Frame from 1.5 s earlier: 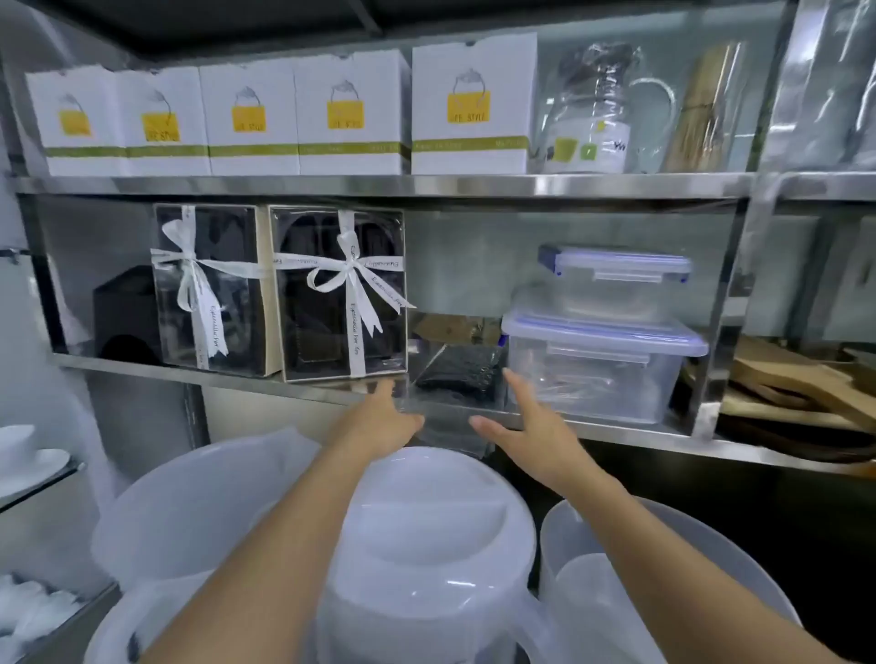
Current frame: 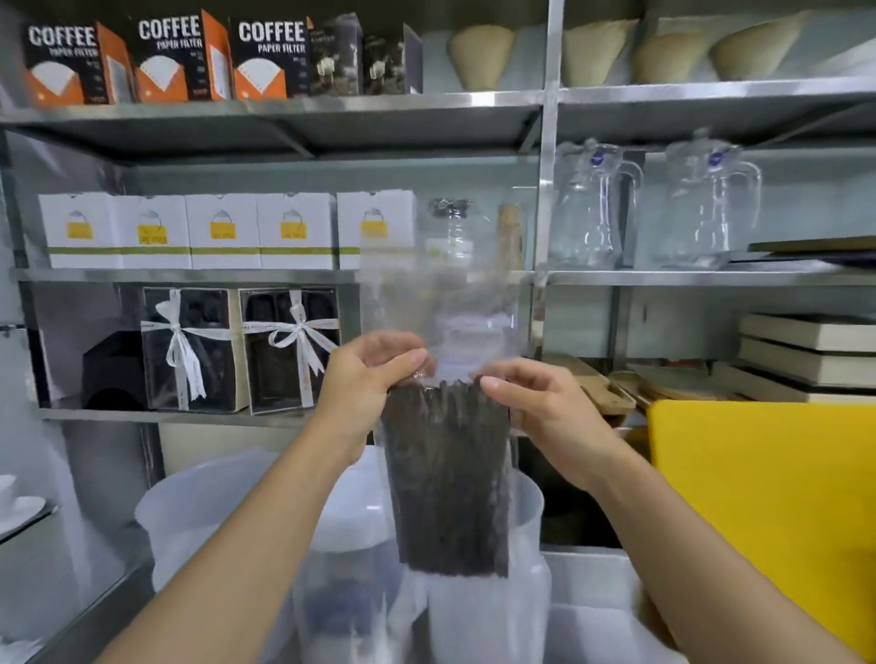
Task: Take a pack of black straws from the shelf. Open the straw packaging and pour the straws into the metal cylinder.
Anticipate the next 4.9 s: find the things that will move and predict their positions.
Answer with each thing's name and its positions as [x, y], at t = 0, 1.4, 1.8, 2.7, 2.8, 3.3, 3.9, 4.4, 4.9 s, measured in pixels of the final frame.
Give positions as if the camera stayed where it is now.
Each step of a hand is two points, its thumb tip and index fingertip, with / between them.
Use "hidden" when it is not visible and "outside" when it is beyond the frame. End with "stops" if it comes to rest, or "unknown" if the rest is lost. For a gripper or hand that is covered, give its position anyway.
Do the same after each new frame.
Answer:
clear plastic straw packaging: [445, 390] outside outside [562, 602] [594, 635] outside outside [676, 662] [703, 625]
bundle of black straws: [449, 476] outside outside outside outside outside outside outside outside
left hand: [425, 354]/[425, 345] outside/[626, 656] outside [650, 574]/[602, 561] [680, 571]/[547, 510] [675, 654]/[671, 649] [637, 577]/[641, 595] [491, 557]/[358, 446] [510, 568]/[523, 582]
right hand: [480, 384]/[466, 380] outside outside outside/[674, 660] outside outside outside outside outside

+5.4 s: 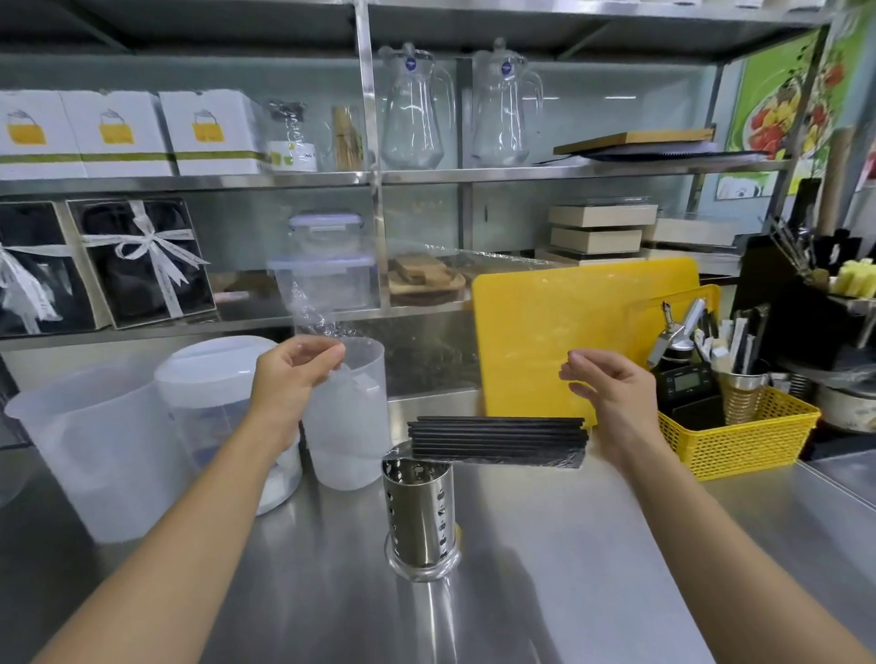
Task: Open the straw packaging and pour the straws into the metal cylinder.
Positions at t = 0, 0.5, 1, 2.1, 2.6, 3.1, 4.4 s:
clear plastic straw packaging: [445, 359] [516, 371] [529, 379] [556, 380] [522, 380] [512, 375] [405, 351]
bundle of black straws: [498, 441] [567, 438] [564, 441] [558, 444] [539, 436] [521, 432] [442, 420]
left hand: [343, 350]/[340, 345] [405, 376]/[404, 367] [477, 367]/[454, 267] [537, 307]/[533, 309] [455, 291]/[457, 295] [420, 314]/[431, 318] [345, 377]/[345, 360]
right hand: [568, 356]/[567, 355] [627, 350]/[626, 349] [613, 355]/[613, 356] [624, 387]/[622, 393] [601, 368]/[599, 373] [594, 368]/[594, 365] [445, 285]/[441, 283]

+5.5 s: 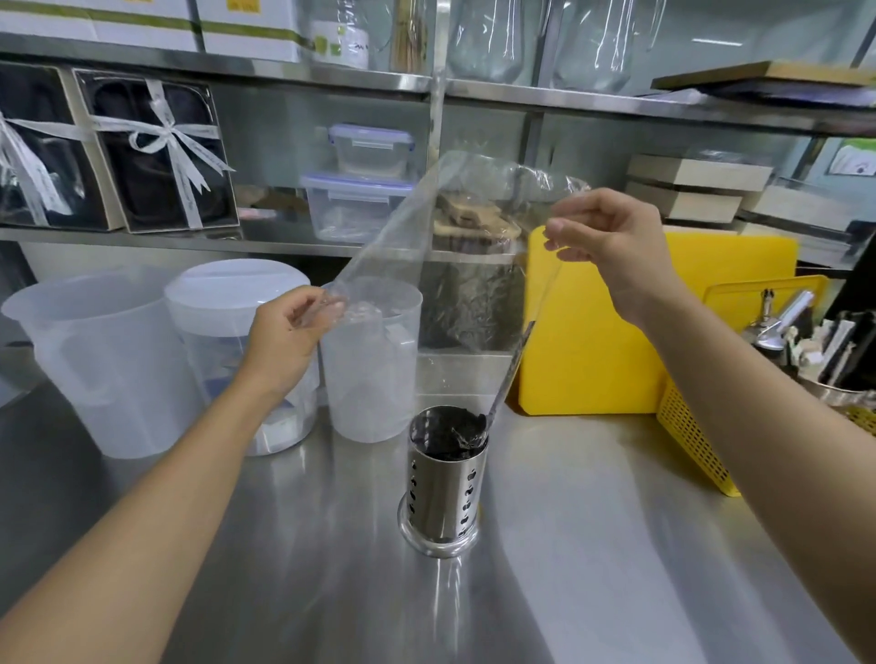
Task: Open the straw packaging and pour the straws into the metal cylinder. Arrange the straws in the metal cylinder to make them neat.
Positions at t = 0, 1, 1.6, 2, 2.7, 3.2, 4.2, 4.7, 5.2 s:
clear plastic straw packaging: [458, 274] [501, 234] [663, 371] [676, 604] [590, 529] stops
left hand: [345, 307]/[351, 305] [372, 247]/[381, 241] [533, 366]/[539, 360] [577, 543]/[579, 537] [559, 526]/[555, 525] [478, 446]/[464, 406] [457, 405]/[452, 398] [445, 405]/[437, 380] [445, 402]/[439, 383]
right hand: [544, 226]/[552, 216] [620, 171]/[632, 169] [772, 269]/[792, 269] [735, 480]/[750, 486] [690, 458]/[697, 451] [508, 456]/[511, 412] [449, 400]/[459, 405] [450, 392]/[452, 388] [448, 394]/[448, 381]

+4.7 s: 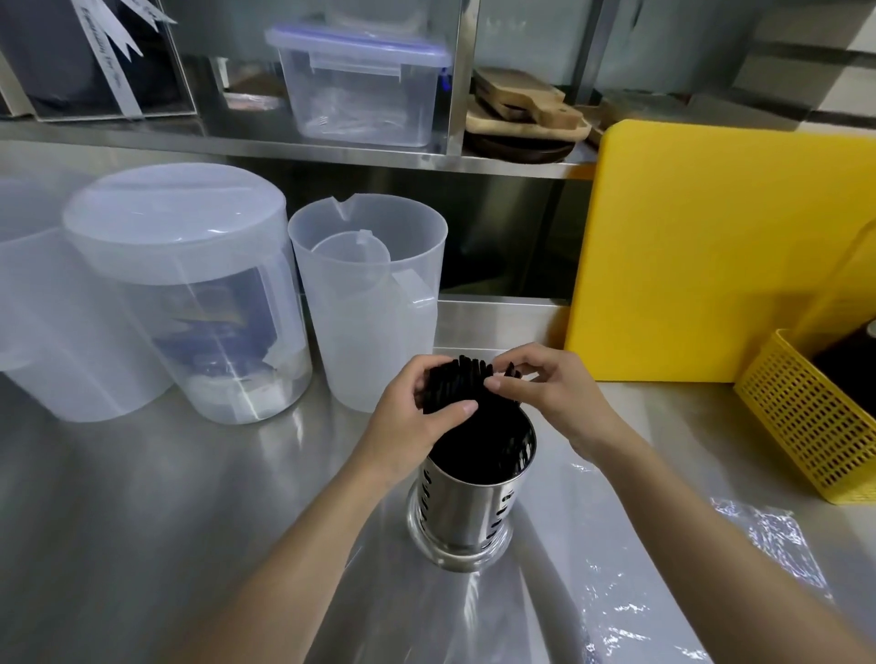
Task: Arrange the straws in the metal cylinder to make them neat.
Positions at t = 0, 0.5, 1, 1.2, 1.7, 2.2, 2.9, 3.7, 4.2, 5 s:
bundle of black straws: [476, 422] [479, 424] [476, 424] [476, 423] [481, 428] [481, 424] [489, 435] [489, 435] [484, 431] [477, 428]
left hand: [477, 397]/[466, 361] [476, 389]/[469, 364] [474, 384]/[472, 364] [477, 380]/[475, 368] [481, 375]/[481, 376] [477, 336]/[474, 334] [514, 300]/[501, 272] [438, 313]/[441, 309] [462, 391]/[446, 353] [449, 364]/[453, 358]
right hand: [483, 377]/[488, 374] [480, 378]/[482, 362] [479, 374]/[474, 364] [480, 372]/[475, 368] [481, 372]/[479, 369] [487, 343]/[485, 336] [488, 262]/[487, 263] [550, 286]/[548, 290] [492, 369]/[513, 377] [439, 362]/[441, 345]

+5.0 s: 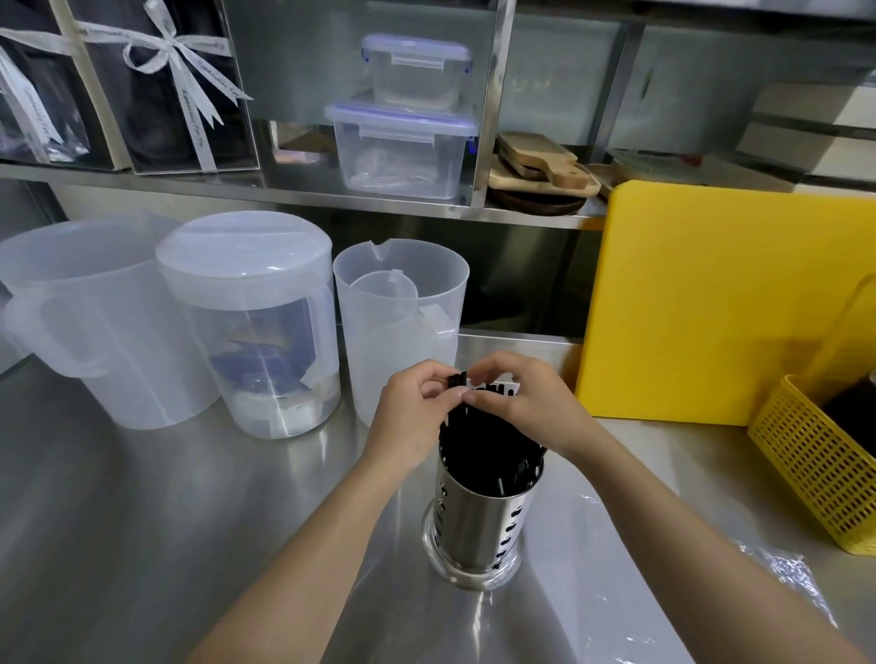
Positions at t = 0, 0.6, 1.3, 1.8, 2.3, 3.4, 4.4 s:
left hand: [466, 388]/[470, 382] [467, 323]/[471, 312] [467, 362]/[457, 365] [469, 347]/[483, 357] [451, 343]/[466, 352] [477, 409]/[486, 387] [490, 406]/[481, 392]
right hand: [457, 386]/[460, 371] [460, 372]/[461, 362] [476, 359]/[469, 355] [546, 302]/[538, 309] [557, 305]/[552, 330] [494, 399]/[489, 388] [500, 394]/[502, 393]

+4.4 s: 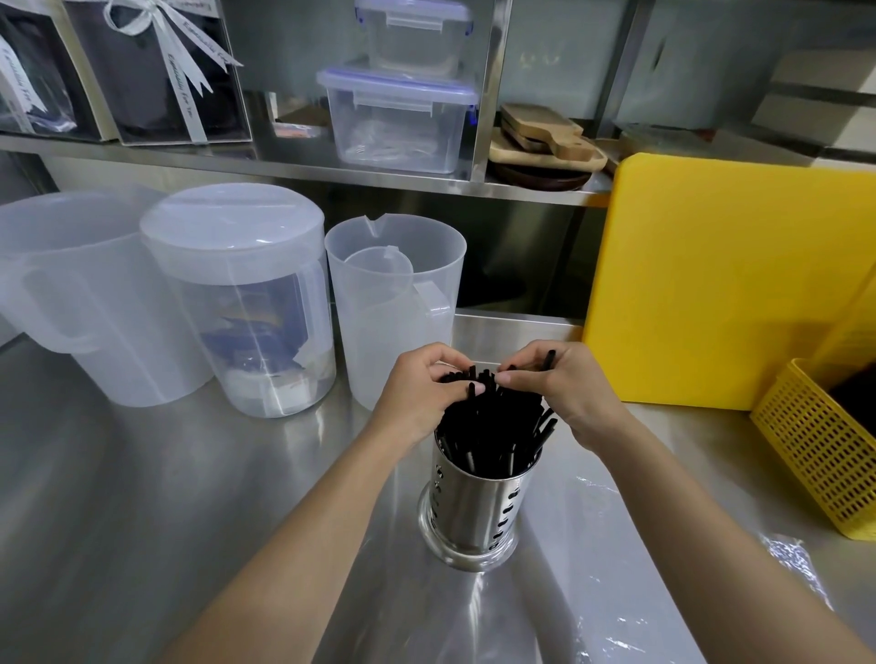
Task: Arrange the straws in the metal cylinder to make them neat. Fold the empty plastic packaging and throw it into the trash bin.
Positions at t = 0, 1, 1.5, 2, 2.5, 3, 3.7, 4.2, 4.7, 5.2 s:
clear plastic straw packaging: [664, 582] [664, 582] [664, 582] [664, 582] [664, 582] [664, 582] [664, 582] [664, 582] outside outside
left hand: [485, 385]/[475, 371] [489, 371]/[483, 364] [513, 358]/[497, 350] [369, 209]/[362, 202] [456, 333]/[458, 345] [477, 383]/[455, 370] outside/[655, 575] outside/[593, 615] [571, 640]/[572, 645] outside
right hand: [494, 373]/[496, 372] [495, 366]/[493, 349] [488, 343]/[486, 305] [533, 357]/[511, 318] [602, 269]/[598, 280] [497, 400]/[513, 394] [731, 597]/[761, 548] outside outside outside

